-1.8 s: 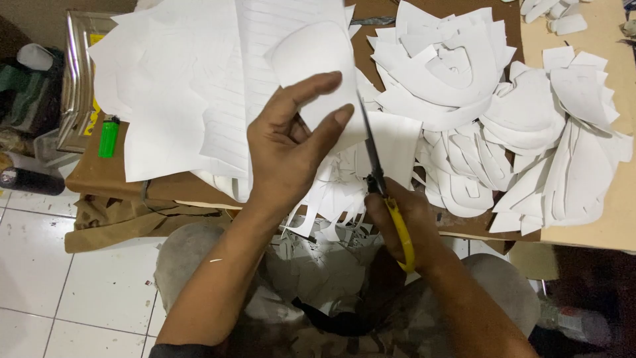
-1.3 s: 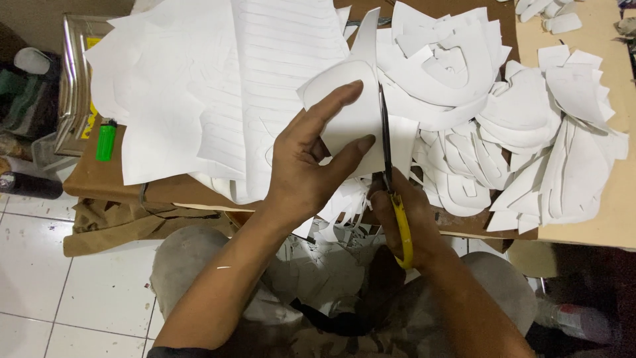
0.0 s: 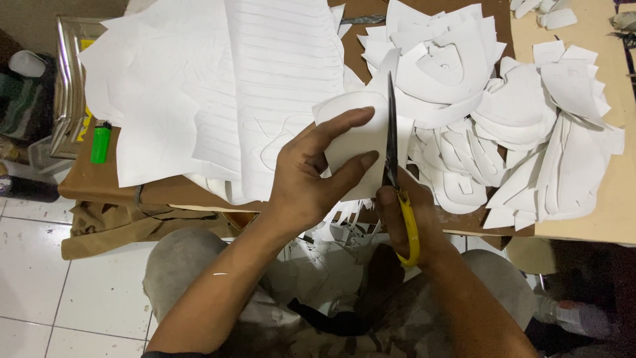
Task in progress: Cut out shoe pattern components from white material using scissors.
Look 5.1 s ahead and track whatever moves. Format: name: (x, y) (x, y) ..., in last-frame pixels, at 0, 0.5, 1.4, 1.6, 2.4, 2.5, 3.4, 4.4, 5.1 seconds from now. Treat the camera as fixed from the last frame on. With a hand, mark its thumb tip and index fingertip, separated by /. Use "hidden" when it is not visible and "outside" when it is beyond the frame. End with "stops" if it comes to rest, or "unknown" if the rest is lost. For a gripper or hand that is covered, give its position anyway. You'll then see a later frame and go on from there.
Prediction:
yellow-handled scissors: (394, 177) (399, 172) (402, 181) (398, 184) (388, 191) (388, 186) (389, 191) (398, 167) (403, 170)
white shoe pattern piece: (355, 140) (358, 150) (334, 144) (324, 143) (308, 153) (312, 153) (320, 159) (338, 121) (332, 107)
left hand: (370, 158)/(366, 114) (370, 161)/(366, 121) (335, 164)/(351, 120) (324, 166)/(339, 120) (308, 173)/(332, 127) (312, 174)/(337, 129) (309, 181)/(345, 138) (374, 143)/(365, 112) (360, 145)/(350, 103)
right hand: (381, 189)/(376, 199) (384, 187)/(376, 179) (390, 195)/(396, 206) (389, 200)/(398, 213) (377, 214)/(384, 218) (377, 208)/(381, 206) (380, 207)/(385, 217) (379, 181)/(373, 171) (391, 186)/(387, 184)

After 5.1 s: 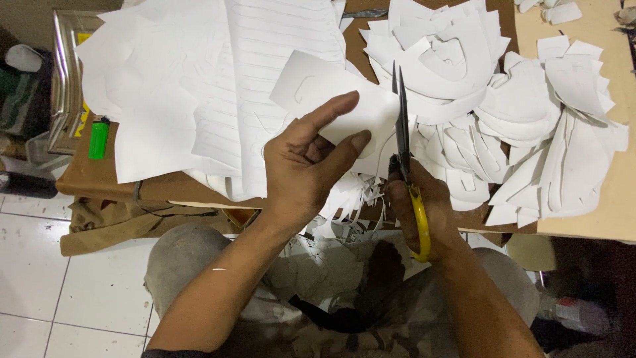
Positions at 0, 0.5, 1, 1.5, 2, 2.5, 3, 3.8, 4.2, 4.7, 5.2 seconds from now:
yellow-handled scissors: (405, 167) (405, 171) (393, 177) (391, 181) (394, 176) (391, 176) (434, 167) (606, 194) (522, 158) (480, 154) (427, 152)
white shoe pattern piece: (335, 102) (328, 92) (315, 84) (314, 82) (342, 102) (337, 100) (344, 110) outside hidden hidden hidden
white shoe pattern piece: (377, 145) (377, 145) (377, 145) (377, 145) (377, 145) (377, 145) (377, 145) (377, 145) (377, 145) (441, 178) (413, 159)
left hand: (363, 142)/(353, 99) (349, 141)/(342, 97) (351, 128)/(329, 97) (346, 123)/(325, 77) (366, 143)/(353, 96) (355, 132)/(348, 93) (352, 127)/(340, 111) outside (386, 126)/(378, 87) (376, 151)/(379, 140) (356, 138)/(363, 123)
right hand: (394, 183)/(389, 182) (393, 187)/(395, 194) (377, 188)/(389, 205) (382, 200)/(390, 212) (378, 194)/(377, 187) (380, 192)/(382, 201) (416, 176)/(401, 185) (581, 198)/(522, 195) (488, 170)/(491, 173) (443, 163)/(443, 175) (406, 167)/(410, 176)

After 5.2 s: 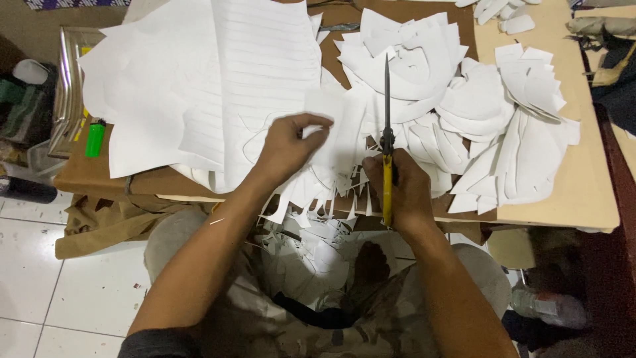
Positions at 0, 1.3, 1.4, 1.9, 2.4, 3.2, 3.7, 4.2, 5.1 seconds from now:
yellow-handled scissors: (388, 144) (341, 165) (340, 164) (344, 165) (342, 159) (350, 154) (356, 152) (362, 164) (366, 155)
white shoe pattern piece: (333, 124) (271, 64) (269, 64) (278, 84) (284, 95) (304, 122) (308, 126) (295, 128) (312, 100)
left hand: (325, 134)/(333, 120) (307, 111)/(284, 63) (306, 110)/(283, 63) (315, 121)/(290, 68) (318, 123)/(298, 73) (324, 137)/(325, 101) (328, 140)/(328, 102) (310, 147)/(322, 111) (315, 119)/(309, 96)
right hand: (369, 158)/(374, 168) (328, 178)/(328, 187) (327, 179)/(330, 190) (335, 179)/(328, 182) (331, 174)/(337, 186) (336, 171)/(333, 170) (343, 163)/(340, 170) (350, 176)/(350, 181) (359, 157)/(346, 165)

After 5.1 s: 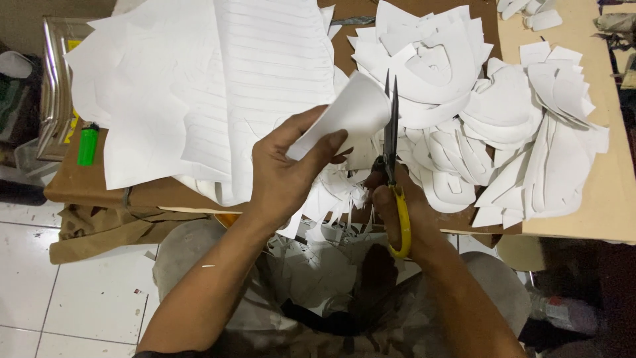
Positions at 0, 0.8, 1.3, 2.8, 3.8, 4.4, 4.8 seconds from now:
yellow-handled scissors: (392, 169) (400, 170) (395, 174) (388, 168) (394, 169) (379, 177) (381, 178)
white shoe pattern piece: (345, 119) (349, 122) (329, 119) (326, 119) (327, 115) (305, 101) (306, 90)
left hand: (343, 136)/(335, 108) (348, 142)/(340, 110) (329, 142)/(324, 91) (363, 144)/(349, 108) (359, 149)/(353, 114) (349, 131)/(333, 107) (342, 135)/(325, 91)
right hand: (385, 173)/(368, 178) (387, 179)/(374, 184) (385, 192)/(389, 200) (374, 180)/(365, 182) (378, 179)/(374, 184) (367, 189)/(365, 196) (371, 192)/(374, 203)

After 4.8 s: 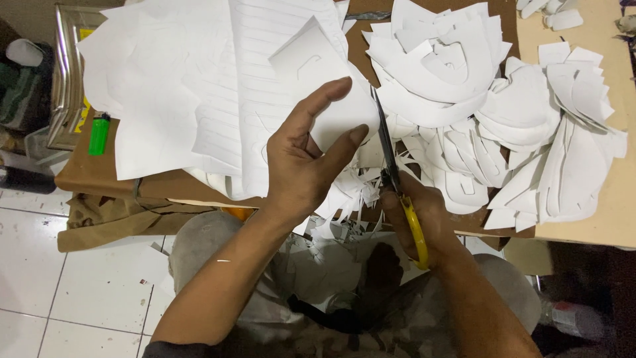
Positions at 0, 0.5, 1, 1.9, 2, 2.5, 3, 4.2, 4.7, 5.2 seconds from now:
yellow-handled scissors: (395, 177) (398, 185) (392, 182) (391, 183) (391, 183) (397, 176) (399, 173) (383, 193) (387, 187) (429, 157)
white shoe pattern piece: (325, 85) (324, 81) (349, 110) (349, 111) (349, 112) (366, 134) (368, 135) (311, 167) (314, 170) (383, 134)
left hand: (360, 132)/(344, 87) (353, 136)/(344, 87) (364, 139)/(353, 88) (366, 139)/(353, 86) (365, 139)/(354, 87) (376, 150)/(372, 101) (377, 149)/(379, 102) (320, 170)/(345, 140) (328, 162)/(353, 137) (357, 142)/(335, 115)
right hand: (384, 191)/(386, 202) (388, 203)/(400, 216) (377, 200)/(373, 185) (380, 197)/(375, 198) (381, 195)/(377, 204) (382, 193)/(372, 179) (386, 182)/(381, 198) (375, 205)/(385, 218) (375, 187)/(380, 194) (405, 168)/(393, 171)

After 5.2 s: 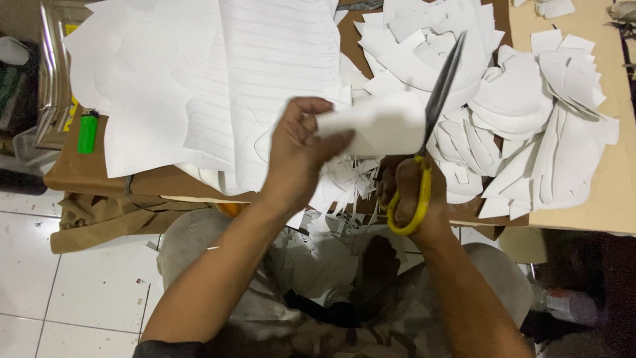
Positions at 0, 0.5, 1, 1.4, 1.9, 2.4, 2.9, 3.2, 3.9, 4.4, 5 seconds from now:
yellow-handled scissors: (422, 147) (465, 136) (438, 142) (383, 163) (388, 161) (394, 166) (398, 171) (399, 176) (426, 168) (551, 185) outside
white shoe pattern piece: (376, 125) (392, 159) (372, 157) (342, 133) (348, 133) (347, 135) (337, 134) (325, 138) (339, 149) (420, 173) (517, 114)
left hand: (350, 134)/(327, 107) (388, 185)/(400, 145) (384, 168)/(393, 132) (355, 130)/(352, 96) (362, 132)/(361, 97) (360, 139)/(361, 102) (352, 148)/(358, 111) (342, 154)/(352, 118) (346, 155)/(364, 117) (408, 173)/(417, 131) (512, 123)/(514, 86)
right hand: (398, 159)/(386, 162) (405, 146)/(413, 160) (394, 152)/(397, 166) (369, 188)/(359, 187) (375, 176)/(363, 180) (381, 179)/(376, 191) (389, 183)/(394, 196) (392, 187)/(401, 203) (428, 170)/(411, 177) (526, 191)/(480, 193) (631, 210)/(562, 210)

